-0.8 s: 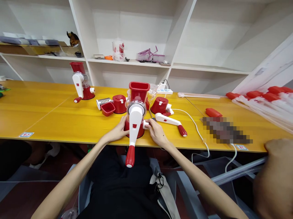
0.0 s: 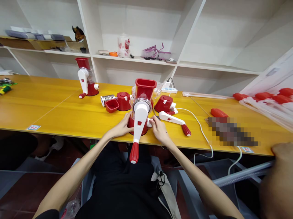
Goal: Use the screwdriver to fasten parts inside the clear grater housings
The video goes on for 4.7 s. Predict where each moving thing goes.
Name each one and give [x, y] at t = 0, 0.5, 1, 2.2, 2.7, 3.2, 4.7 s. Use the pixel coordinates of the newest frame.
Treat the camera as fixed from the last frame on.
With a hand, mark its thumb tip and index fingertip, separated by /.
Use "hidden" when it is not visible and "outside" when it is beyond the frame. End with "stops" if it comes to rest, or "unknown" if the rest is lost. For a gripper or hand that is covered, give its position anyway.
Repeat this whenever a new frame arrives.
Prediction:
left hand: [139, 128]/[136, 110] [139, 128]/[136, 110] [140, 128]/[137, 112] [144, 130]/[138, 120] [143, 130]/[137, 120] unknown

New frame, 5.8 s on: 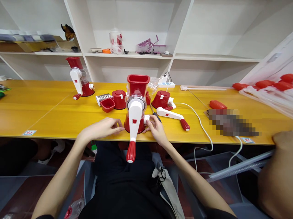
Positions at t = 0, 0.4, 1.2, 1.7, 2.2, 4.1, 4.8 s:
red and clear rotary grater body: [137, 100] [136, 101] [135, 105] [134, 101] [134, 112] hidden [136, 102]
white crank handle with red grip: [134, 125] [142, 124] [132, 94] [132, 125] [152, 91] [154, 113] [119, 117]
left hand: [127, 131]/[123, 131] [144, 163]/[145, 161] [130, 74]/[126, 73] [129, 148]/[137, 148] [169, 81]/[164, 81] [176, 138]/[177, 134] [126, 150]/[115, 126]

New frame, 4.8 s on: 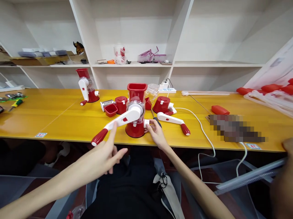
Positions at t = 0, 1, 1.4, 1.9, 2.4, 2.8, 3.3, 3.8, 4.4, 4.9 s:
white crank handle with red grip: [120, 121] [177, 117] [119, 114] [134, 129] [134, 129] [136, 129] [142, 131] [151, 129] [151, 123] [151, 123]
left hand: [125, 151]/[116, 129] [178, 113]/[175, 113] [102, 123]/[94, 127] [132, 130]/[125, 121] [141, 132]/[133, 125] [141, 132]/[133, 119] [139, 130]/[132, 116] [140, 131]/[133, 117] [128, 122]/[125, 114] [123, 102]/[128, 105]
right hand: [146, 124]/[143, 122] [146, 124]/[144, 122] [145, 123]/[143, 122] [145, 123]/[144, 122] [145, 125]/[143, 122] [146, 124]/[145, 120] [146, 124]/[146, 118] [149, 119]/[144, 119] [149, 117]/[142, 124] [146, 118]/[140, 124]

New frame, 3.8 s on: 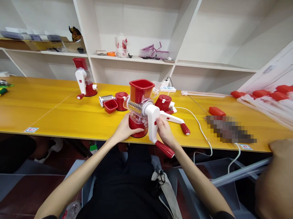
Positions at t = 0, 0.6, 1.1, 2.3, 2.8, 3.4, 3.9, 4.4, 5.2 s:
white crank handle with red grip: [153, 128] [155, 122] [154, 122] [162, 119] [161, 117] [164, 119] [166, 119] [167, 129] [156, 138]
metal grater drum: [136, 108] [134, 106] [135, 106] [117, 100] [79, 112] [92, 111] stops
left hand: [142, 129]/[134, 114] [130, 120]/[126, 111] [128, 98]/[131, 101] [111, 97]/[111, 101] [69, 107]/[71, 114] [91, 114]/[89, 112] [85, 115]/[81, 117] [141, 133]/[136, 119] [139, 146]/[140, 132]
right hand: [153, 117]/[147, 117] [152, 115]/[145, 122] [150, 116]/[142, 122] [156, 113]/[147, 117] [157, 112]/[149, 119] [163, 110]/[154, 124] [173, 106]/[152, 120] [167, 145]/[158, 129] [161, 147]/[162, 132]

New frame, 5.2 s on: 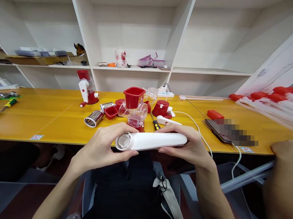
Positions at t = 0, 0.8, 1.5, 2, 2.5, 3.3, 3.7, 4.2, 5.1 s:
white crank handle with red grip: hidden [141, 132] [131, 134] [125, 140] [132, 141] [129, 134] [130, 139] [117, 144] [151, 123]
white crank handle cover: [153, 140] [146, 131] [140, 133] [140, 137] [142, 138] [138, 131] [139, 135] [111, 119] [113, 127]
left hand: [135, 149]/[136, 135] [131, 124]/[126, 125] [129, 121]/[121, 125] [127, 123]/[121, 131] [127, 122]/[121, 125] [130, 118]/[124, 122] [130, 120]/[125, 125] [102, 107]/[97, 111] [114, 121]/[115, 119]
right hand: [155, 149]/[156, 135] [143, 141]/[147, 128] [141, 140]/[139, 127] [141, 144]/[139, 131] [141, 146]/[142, 130] [139, 138]/[139, 124] [138, 144]/[138, 128] [134, 150]/[133, 138] [147, 132]/[150, 124]

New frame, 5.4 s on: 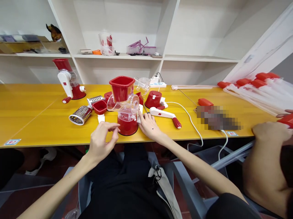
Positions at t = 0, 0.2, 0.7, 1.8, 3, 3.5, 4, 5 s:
white crank handle with red grip: [140, 114] [135, 121] stops
white crank handle with red grip: [165, 114] [165, 114] [161, 113] [121, 142] [109, 137] [105, 136] [109, 138] [109, 130]
left hand: [115, 129]/[119, 127] [134, 137]/[140, 136] [159, 174]/[167, 176] [113, 138]/[110, 119] [108, 114]/[102, 117] [107, 112]/[101, 116] [105, 115]/[102, 120] [106, 111]/[103, 113]
right hand: [136, 124]/[139, 116] [144, 123]/[146, 113] [161, 115]/[165, 112] [142, 143]/[140, 127] [130, 137]/[120, 122] [127, 137]/[115, 118] [126, 141]/[118, 124] [121, 135]/[121, 117]

